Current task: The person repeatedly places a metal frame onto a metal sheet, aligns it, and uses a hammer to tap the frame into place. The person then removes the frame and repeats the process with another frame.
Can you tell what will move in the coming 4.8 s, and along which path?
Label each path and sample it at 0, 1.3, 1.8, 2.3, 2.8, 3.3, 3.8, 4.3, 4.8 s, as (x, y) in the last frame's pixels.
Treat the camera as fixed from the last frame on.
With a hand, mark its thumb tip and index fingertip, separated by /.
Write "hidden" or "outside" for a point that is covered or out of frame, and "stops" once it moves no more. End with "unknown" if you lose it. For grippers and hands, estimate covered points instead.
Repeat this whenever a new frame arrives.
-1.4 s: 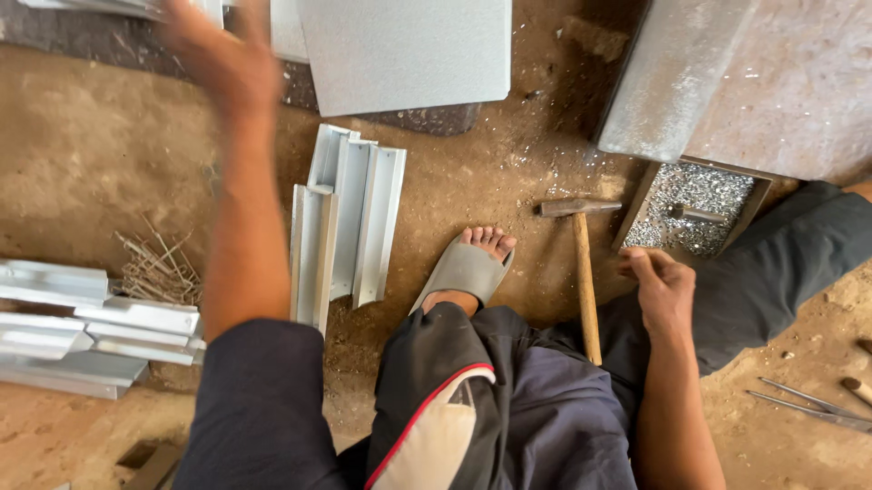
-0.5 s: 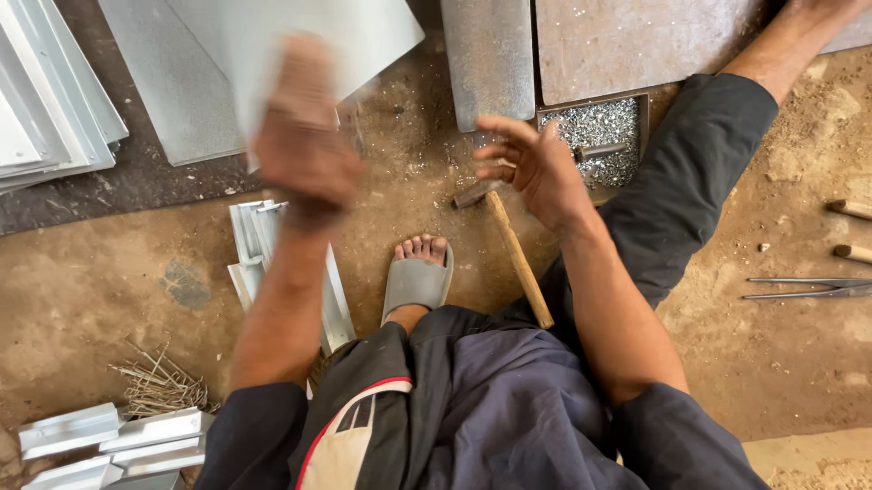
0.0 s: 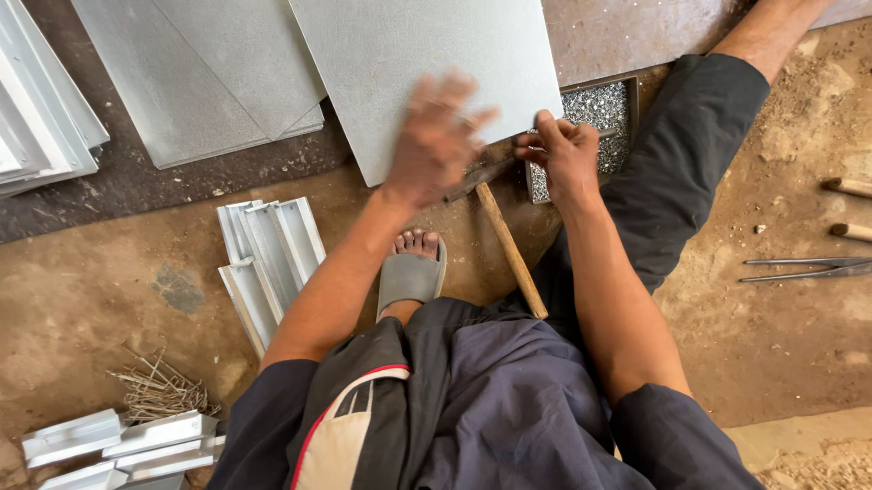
flat metal sheet: (429, 71) (440, 70) (440, 70) (440, 70) (440, 70) (487, 55) outside outside (481, 40)
folded metal channel frame: (272, 267) (267, 279) (352, 91) (411, 43) (458, 55) (448, 54) outside outside (448, 47)
left hand: (478, 135)/(491, 111) (280, 264)/(273, 271) (344, 80)/(313, 32) (382, 7)/outside (457, 20)/outside (440, 24)/outside (452, 25)/outside (445, 26)/(459, 6) (446, 32)/(457, 14)
right hand: (542, 115)/(534, 131) (498, 222)/(504, 215) (503, 217)/(510, 214) (500, 154)/(504, 145) (489, 111)/(503, 128) (471, 107)/(476, 74) (483, 99)/(478, 84) (473, 103)/(466, 79) (475, 110)/(474, 79)

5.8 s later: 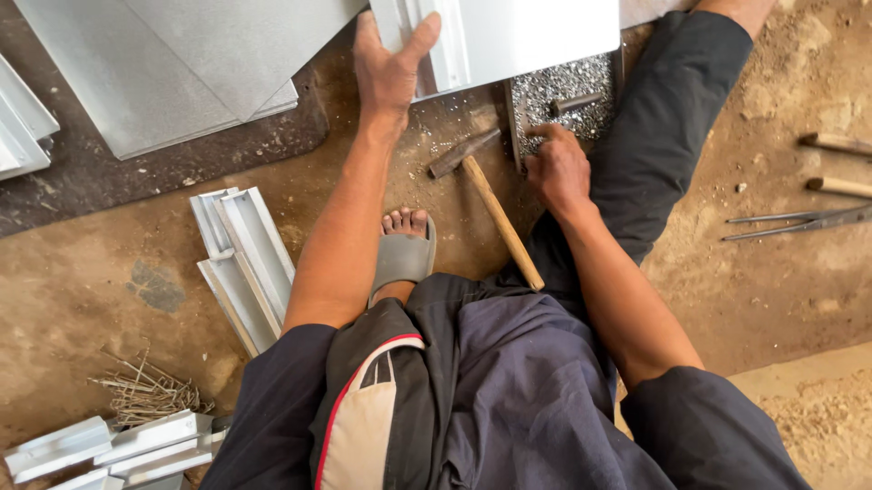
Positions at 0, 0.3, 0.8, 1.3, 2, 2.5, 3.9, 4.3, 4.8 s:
flat metal sheet: (499, 35) (498, 31) (498, 33) (499, 33) (504, 22) (500, 28) (505, 14) (504, 14) (498, 26)
wooden-handled hammer: (495, 210) (495, 210) (495, 210) (495, 210) (495, 210) (495, 210) (526, 133) (518, 116) (545, 131)
right hand: (532, 156)/(539, 158) (530, 139)/(535, 143) (519, 138)/(518, 134) (470, 101)/(469, 96) (492, 81)/(489, 79) (513, 61)/(523, 96) (533, 162)/(533, 186) (524, 164)/(535, 189) (547, 161)/(544, 187)

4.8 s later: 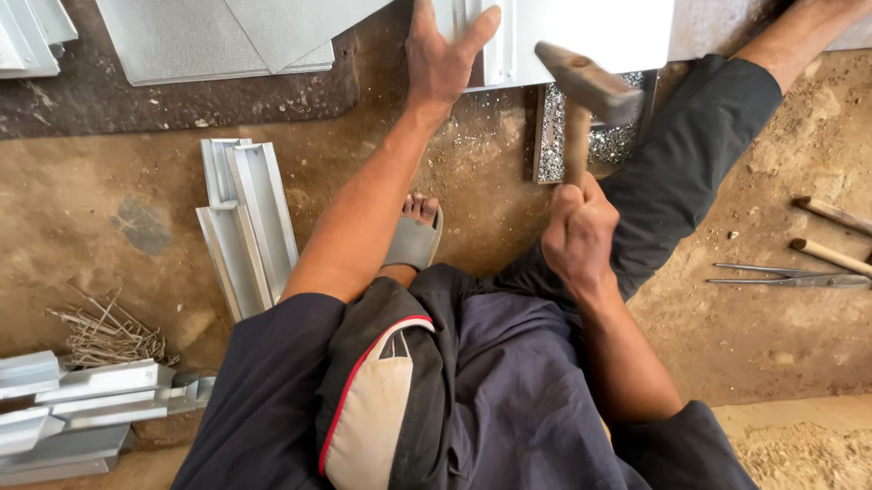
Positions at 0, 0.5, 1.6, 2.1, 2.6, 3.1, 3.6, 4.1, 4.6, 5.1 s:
flat metal sheet: (559, 35) (561, 21) (564, 17) (562, 33) (563, 35) (560, 8) outside (555, 32) (563, 45) (569, 52)
folded metal channel frame: (490, 39) (492, 23) (497, 24) (495, 37) (496, 40) (491, 9) outside (486, 28) (501, 42) (505, 48)
wooden-handled hammer: (576, 147) (578, 133) (543, 142) (543, 136) (543, 133) (537, 198) (511, 204) stops
left hand: (492, 17)/outside (494, 17)/outside (498, 6)/outside (495, 17)/outside (495, 12)/outside (502, 8)/outside outside outside outside/(473, 4) outside/(469, 12)
right hand: (574, 177)/(564, 201) (574, 182)/(556, 204) (549, 165)/(541, 204) (546, 165)/(541, 203) (550, 159)/(545, 201) (518, 225)/(536, 253) (553, 156)/(552, 162) (555, 149)/(566, 157) (502, 128)/(503, 120) (486, 93)/(483, 89)

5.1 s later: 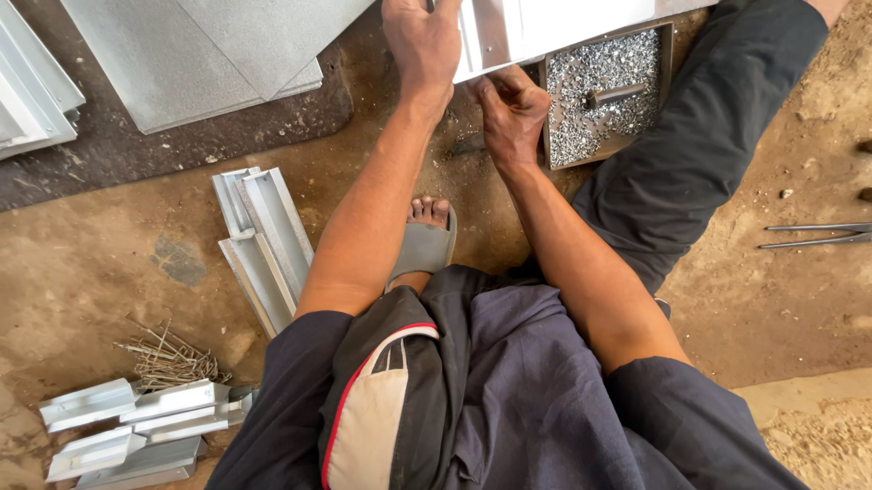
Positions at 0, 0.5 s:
right hand: (480, 80)/(475, 77) (525, 75)/(524, 71)

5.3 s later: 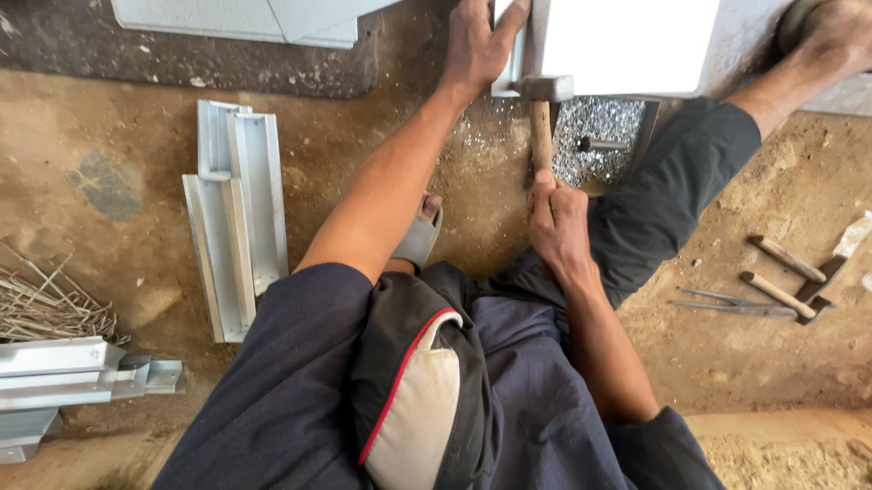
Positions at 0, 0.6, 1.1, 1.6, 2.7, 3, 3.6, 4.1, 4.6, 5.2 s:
flat metal sheet: (608, 44) (609, 37) (610, 31) outside (589, 15) (613, 21) (592, 49) (583, 44) (581, 34) (588, 35)
folded metal channel frame: (531, 41) (530, 32) (529, 25) outside outside outside (523, 23) (520, 21) (519, 17) (522, 24)
wooden-handled hammer: (542, 144) (548, 144) (546, 173) (516, 218) (516, 218) (516, 218) (516, 218) (516, 218) (516, 218) (542, 226)
right hand: (543, 177)/(534, 214) (547, 173)/(539, 210) (549, 196)/(540, 241) (551, 171)/(554, 170) (540, 150)/(542, 143) (530, 122)/(530, 122) (560, 133)/(561, 116) (554, 118)/(555, 136) (550, 113)/(550, 142) (527, 266)/(548, 271)

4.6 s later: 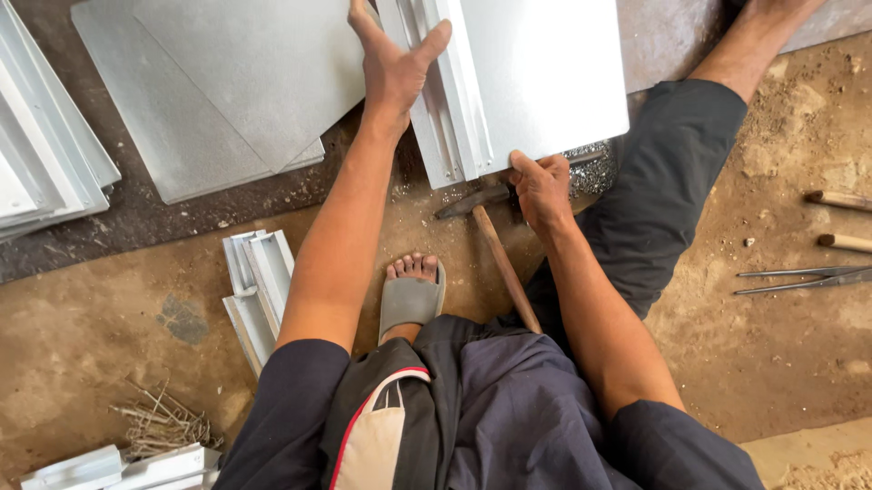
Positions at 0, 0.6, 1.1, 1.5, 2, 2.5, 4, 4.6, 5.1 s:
flat metal sheet: (510, 76) (516, 74) (518, 75) (517, 79) (515, 77) (513, 72) (512, 101) (455, 64) (440, 77)
folded metal channel frame: (450, 84) (455, 89) (458, 90) (459, 93) (460, 92) (460, 86) (457, 109) stops
wooden-handled hammer: (503, 259) (523, 259) (529, 115) (519, 116) (533, 119) (513, 112) (497, 258) stops
left hand: (451, 28)/outside (449, 36)/(389, 11) (451, 35)/(384, 12) (452, 33)/(387, 4) (453, 34)/(386, 8) (454, 29)/(386, 3) (438, 78)/(436, 32) (498, 113)/(467, 75) (422, 128)/(457, 128)
right hand: (514, 148)/(524, 172) (522, 301)/(549, 299) (534, 154)/(538, 188) (523, 153)/(535, 184) (531, 154)/(523, 199) (518, 148)/(533, 172) (537, 214)/(555, 225) (543, 189)/(544, 196) (533, 180)/(531, 180)

